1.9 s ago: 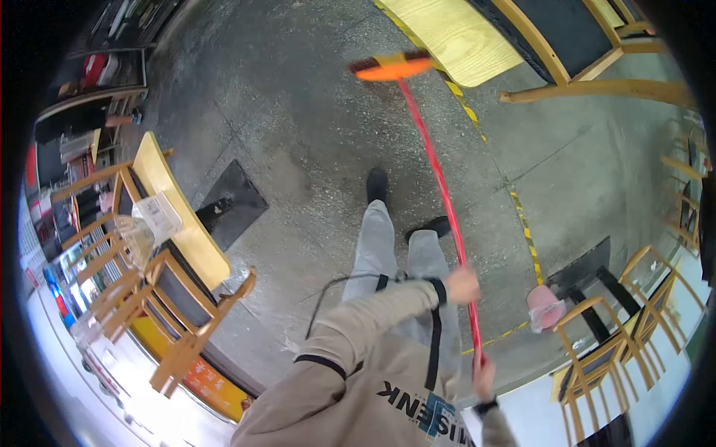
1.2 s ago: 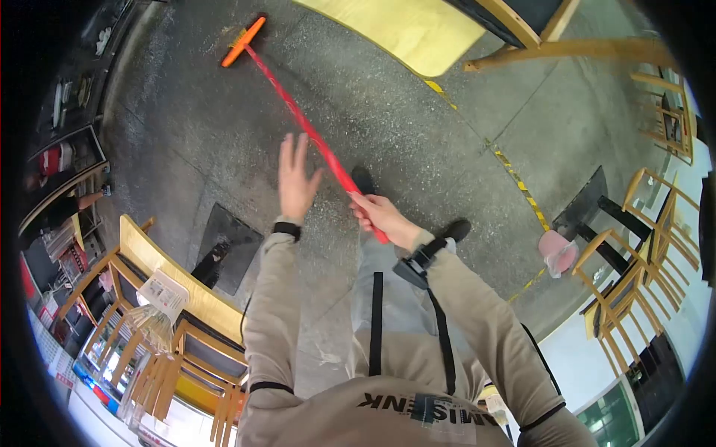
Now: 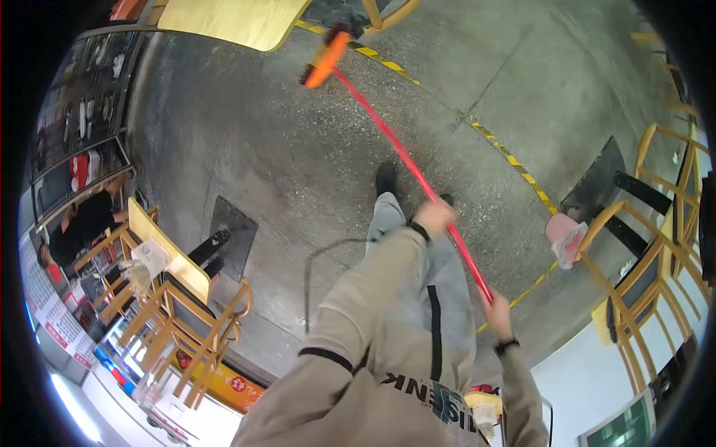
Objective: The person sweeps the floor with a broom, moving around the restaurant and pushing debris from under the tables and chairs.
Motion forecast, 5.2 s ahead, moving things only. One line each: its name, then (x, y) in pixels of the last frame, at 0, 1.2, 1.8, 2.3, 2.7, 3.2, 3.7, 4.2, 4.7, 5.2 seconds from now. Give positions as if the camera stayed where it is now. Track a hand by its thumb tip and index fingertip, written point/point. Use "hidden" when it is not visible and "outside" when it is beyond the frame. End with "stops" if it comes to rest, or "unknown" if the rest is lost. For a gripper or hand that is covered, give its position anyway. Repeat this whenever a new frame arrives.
broom with red handle and orange head: (403, 154) (503, 255) (467, 220) (314, 193) (437, 224) (534, 299) (552, 289) (612, 155) (654, 69) hidden
left hand: (446, 219)/(447, 219) (516, 315)/(531, 301) (497, 285)/(491, 282) (320, 183)/(324, 175) (472, 259)/(471, 243) (542, 360)/(535, 353) (552, 333)/(542, 328) (597, 164)/(582, 164) (614, 59)/(600, 62) unknown
right hand: (481, 292)/(485, 294) (545, 359)/(538, 364) (519, 338)/(513, 350) (345, 246)/(352, 257) (499, 307)/(497, 313) (533, 395)/(530, 398) (546, 384)/(544, 383) (661, 275)/(650, 250) unknown

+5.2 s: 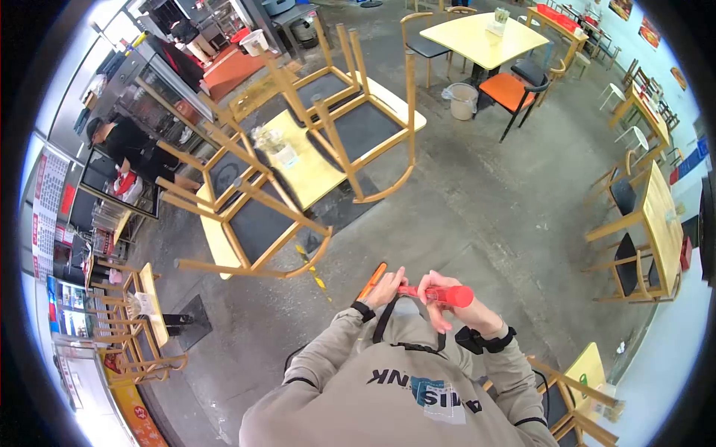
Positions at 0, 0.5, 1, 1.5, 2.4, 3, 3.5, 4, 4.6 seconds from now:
broom with red handle and orange head: (409, 291) (520, 155) (506, 75) (448, 21) (363, 6) (315, 49) (303, 85) (314, 77) (344, 55)
left hand: (401, 288)/(405, 273) (508, 161)/(505, 173) (502, 91)/(502, 87) (434, 31)/(444, 43) (359, 18)/(365, 26) (320, 54)/(316, 52) (306, 90)/(307, 94) (318, 89)/(324, 95) (360, 43)/(361, 44)
right hand: (438, 273)/(431, 304) (554, 115)/(544, 134) (536, 42)/(533, 55) outside/(461, 1) outside (345, 25)/(344, 31) (321, 60)/(325, 61) (328, 49)/(331, 49) (369, 13)/(372, 15)

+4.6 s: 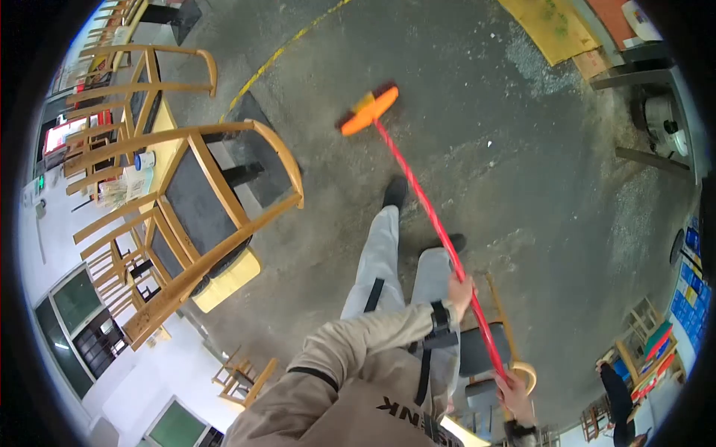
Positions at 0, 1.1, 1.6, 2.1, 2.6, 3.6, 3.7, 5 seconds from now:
broom with red handle and orange head: (436, 223) (407, 260) (410, 346) (416, 199) (420, 184) (367, 351) (382, 347) (303, 312)
left hand: (469, 277)/(466, 277) (431, 318)/(422, 313) (403, 399)/(408, 395) (422, 247)/(411, 237) (432, 202)/(423, 201) (347, 393)/(336, 383) (365, 379)/(352, 371) (249, 350)/(251, 349)
right hand: (498, 379)/(494, 376) (416, 380)/(409, 381) (380, 444)/(382, 437) (387, 316)/(383, 309) (401, 278)/(388, 274) (307, 411)/(307, 405) (321, 397)/(320, 392) (295, 314)/(295, 309)

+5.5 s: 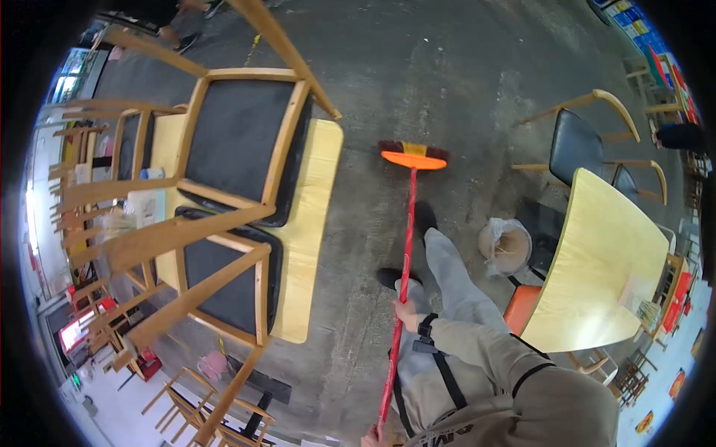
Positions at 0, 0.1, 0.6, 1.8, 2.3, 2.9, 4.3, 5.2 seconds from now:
broom with red handle and orange head: (404, 285) (407, 252) (398, 117) (425, 114) (398, 190) (389, 324) (389, 274) (377, 246)
left hand: (386, 428)/(379, 424) (390, 409)/(386, 407) (414, 194)/(419, 213) (434, 200)/(430, 219) (396, 314)/(397, 327) (396, 435)/(396, 438) (420, 427)/(423, 439) (387, 362)/(390, 370)
right hand: (393, 299)/(394, 301) (398, 277)/(400, 274) (394, 130)/(395, 126) (420, 121)/(416, 126) (393, 217)/(394, 216) (384, 352)/(388, 350) (393, 337)/(395, 334) (375, 267)/(385, 269)

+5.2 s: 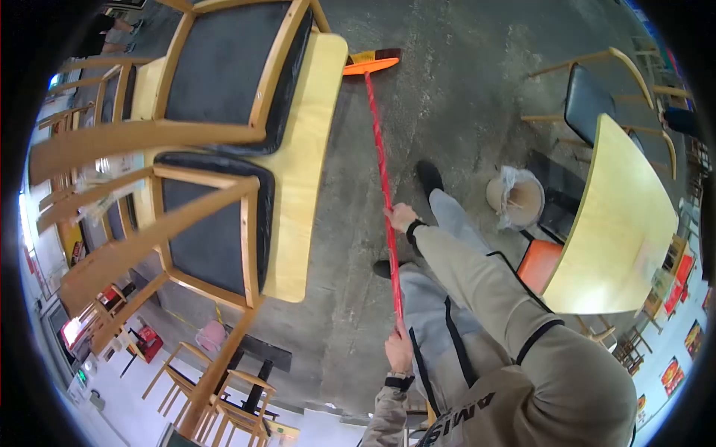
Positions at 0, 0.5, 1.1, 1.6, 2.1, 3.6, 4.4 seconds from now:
broom with red handle and orange head: (385, 184) (354, 327) (417, 189) (481, 159) (394, 256) (454, 235) (338, 329)
left hand: (400, 321)/(402, 331) (378, 441)/(371, 437) (401, 323)/(396, 329) (455, 261)/(441, 268) (356, 353)/(349, 358) (411, 331)/(398, 338) (299, 406)/(292, 409)
right hand: (382, 210)/(393, 213) (355, 359)/(357, 362) (404, 206)/(407, 205) (468, 162)/(468, 165) (380, 263)/(388, 265) (438, 240)/(444, 241) (324, 340)/(326, 337)

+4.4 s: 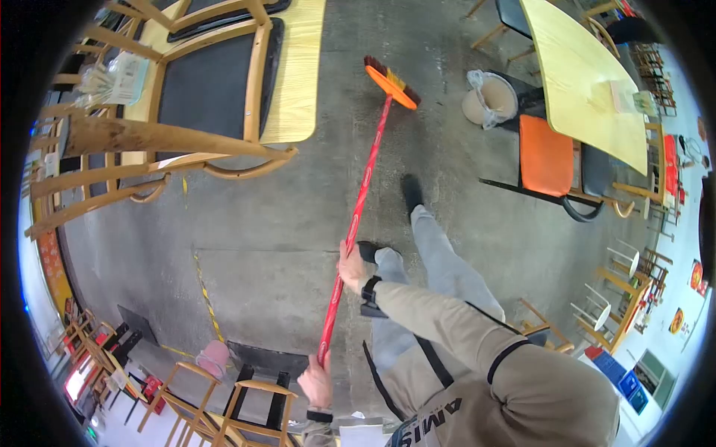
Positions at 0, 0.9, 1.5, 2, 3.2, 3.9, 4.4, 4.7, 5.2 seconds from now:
broom with red handle and orange head: (358, 210) (403, 179) (380, 299) (365, 352) (379, 270) (353, 249) (380, 311) (299, 267) (341, 227)
left hand: (327, 354)/(318, 366) (385, 364)/(375, 376) (375, 410)/(371, 422) (414, 444)/outside (438, 391)/(438, 398) (391, 348)/(391, 356) (474, 417)/(479, 421) (391, 333)/(402, 332) (407, 295)/(417, 292)
right hand: (343, 242)/(344, 248) (390, 227)/(390, 235) (371, 310)/(372, 311) (376, 385)/(381, 386) (393, 311)/(398, 318) (357, 268)/(367, 273) (415, 366)/(421, 353) (330, 294)/(325, 284) (449, 268)/(444, 260)

